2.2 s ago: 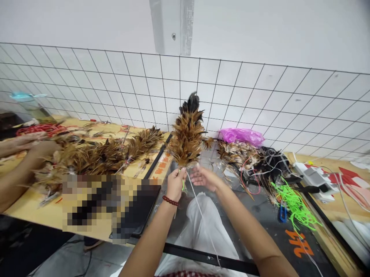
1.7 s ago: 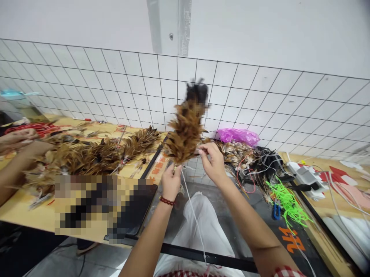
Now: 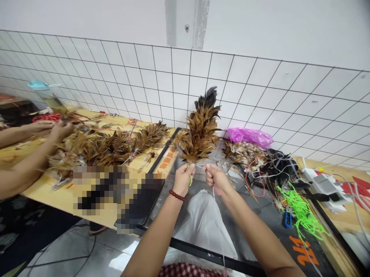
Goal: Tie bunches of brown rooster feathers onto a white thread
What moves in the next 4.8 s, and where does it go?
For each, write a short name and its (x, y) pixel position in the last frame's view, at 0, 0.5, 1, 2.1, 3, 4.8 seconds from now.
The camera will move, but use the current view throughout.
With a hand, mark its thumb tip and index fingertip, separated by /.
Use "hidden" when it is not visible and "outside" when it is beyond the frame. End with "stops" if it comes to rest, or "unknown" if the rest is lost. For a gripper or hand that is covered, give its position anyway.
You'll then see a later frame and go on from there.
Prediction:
brown and black feather duster: (201, 131) (181, 126) (177, 127) (188, 129) (227, 138) (198, 127)
white thread with red tail: (214, 195) (199, 195) (199, 202) (202, 202) (228, 204) (210, 189)
left hand: (195, 163)/(193, 170) (187, 161)/(187, 164) (184, 161)/(185, 164) (191, 164)/(190, 169) (201, 173)/(201, 176) (198, 158)/(196, 164)
right hand: (207, 163)/(206, 169) (199, 164)/(199, 169) (202, 164)/(204, 165) (193, 162)/(194, 164) (202, 163)/(201, 163) unknown

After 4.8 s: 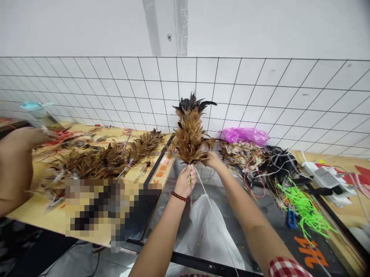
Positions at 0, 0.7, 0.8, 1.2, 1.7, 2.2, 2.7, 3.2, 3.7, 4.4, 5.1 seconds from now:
brown and black feather duster: (190, 132) (188, 139) (188, 139) (188, 137) (227, 150) (219, 168) (204, 121) (210, 111) (187, 103) (197, 109) (205, 104)
white thread with red tail: (207, 195) (208, 202) (208, 201) (222, 202) (222, 190) (218, 148) (217, 172) (215, 166) (203, 163) (203, 163) (208, 158)
small brown feather bunch: hidden hidden hidden hidden hidden (194, 149) (200, 146) (205, 144) (209, 142) (207, 139) (206, 133)
left hand: (192, 164)/(191, 170) (191, 163)/(193, 169) (194, 165)/(192, 170) (192, 167)/(190, 173) (202, 182)/(199, 179) (184, 186)/(187, 177) (185, 161)/(182, 161) (204, 143)/(200, 147) (188, 135)/(185, 143) (196, 137)/(194, 144) (204, 139)/(201, 143)

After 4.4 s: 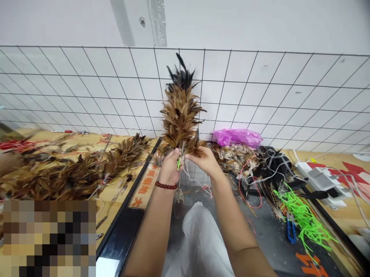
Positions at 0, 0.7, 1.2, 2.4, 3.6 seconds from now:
brown and black feather duster: (181, 113) (190, 106) (198, 119) (225, 132) (152, 105)
white thread with red tail: (191, 178) (196, 173) (205, 168) (237, 162) (177, 186)
small brown feather bunch: (194, 149) (193, 142) hidden hidden hidden
left hand: (181, 146)/(180, 154) (191, 150)/(188, 154) (189, 156)/(189, 160) (182, 166)/(179, 169) (157, 148)/(154, 157)
right hand: (186, 158)/(188, 156) (191, 147)/(194, 147) (201, 160)/(199, 162) (250, 156)/(253, 158) (183, 157)/(187, 155)

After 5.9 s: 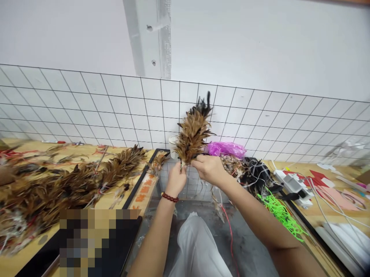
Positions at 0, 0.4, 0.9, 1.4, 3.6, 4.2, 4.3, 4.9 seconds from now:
brown and black feather duster: (194, 133) (225, 148) (216, 168) (207, 142) (156, 112) (160, 114) (163, 114) (171, 121)
white thread with red tail: (220, 194) (215, 179) (208, 148) (216, 176) (172, 185) (173, 186) (172, 186) (187, 170)
left hand: (187, 168)/(189, 166) (192, 175)/(194, 170) (185, 178)/(187, 172) (173, 173)/(174, 169) (156, 162)/(149, 167) (160, 161)/(151, 168) (162, 160)/(152, 167) (168, 159)/(166, 165)
right hand: (196, 165)/(194, 166) (195, 156)/(193, 159) (212, 147)/(213, 148) unknown

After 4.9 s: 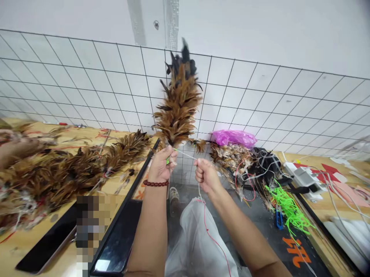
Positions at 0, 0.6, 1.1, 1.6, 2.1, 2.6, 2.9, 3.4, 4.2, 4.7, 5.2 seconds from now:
brown and black feather duster: (178, 102) (129, 86) (144, 99) (172, 101) (175, 100) (225, 132) (239, 126) (234, 169) (182, 88) (168, 87) (117, 74)
white thread with red tail: (194, 159) (166, 174) (170, 182) (178, 193) (196, 182) (205, 158) (215, 157) (231, 142) (188, 175) (191, 172) (159, 184)
small brown feather bunch: hidden (163, 151) (185, 143) (179, 144) hidden hidden hidden hidden hidden hidden hidden
left hand: (174, 146)/(171, 152) (138, 150)/(140, 149) (152, 144)/(159, 147) (169, 143)/(173, 151) (174, 147)/(172, 154) (190, 159)/(189, 159) (196, 158)/(191, 149) (182, 173)/(186, 170) (175, 150)/(168, 157) (163, 147)/(163, 153) (136, 145)/(142, 145)
right hand: (198, 160)/(197, 166) (173, 154)/(169, 158) (180, 148)/(179, 151) (174, 146)/(175, 145) (180, 157)/(179, 161) (188, 145)/(189, 147) (190, 142)/(190, 143) (253, 131)/(254, 132) (181, 158)/(181, 159) (185, 151)/(185, 157) (161, 152)/(167, 152)

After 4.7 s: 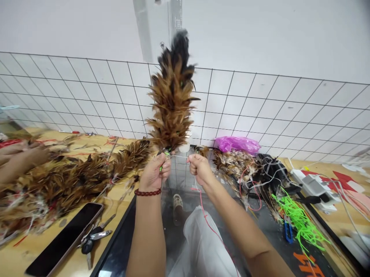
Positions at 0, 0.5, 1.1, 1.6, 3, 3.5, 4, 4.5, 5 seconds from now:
brown and black feather duster: (173, 99) (128, 89) (178, 104) (217, 120) (239, 164) (229, 153) (218, 141) (207, 127) (228, 147)
white thread with red tail: (195, 178) (163, 190) (189, 181) (204, 189) (226, 196) (221, 158) (223, 188) (215, 205) (219, 213)
small brown feather bunch: hidden (168, 153) (209, 154) (208, 156) hidden hidden hidden hidden hidden
left hand: (167, 153)/(167, 159) (142, 152)/(148, 152) (180, 151)/(182, 155) (201, 157)/(199, 164) (197, 193)/(200, 181) unknown
right hand: (188, 158)/(189, 163) (166, 158)/(171, 157) (205, 164)/(205, 168) (203, 161)/(203, 166) (203, 169)/(200, 169) (227, 157)/(226, 159) (254, 198)/(255, 202) (202, 195)/(201, 195) (212, 190)/(212, 194)

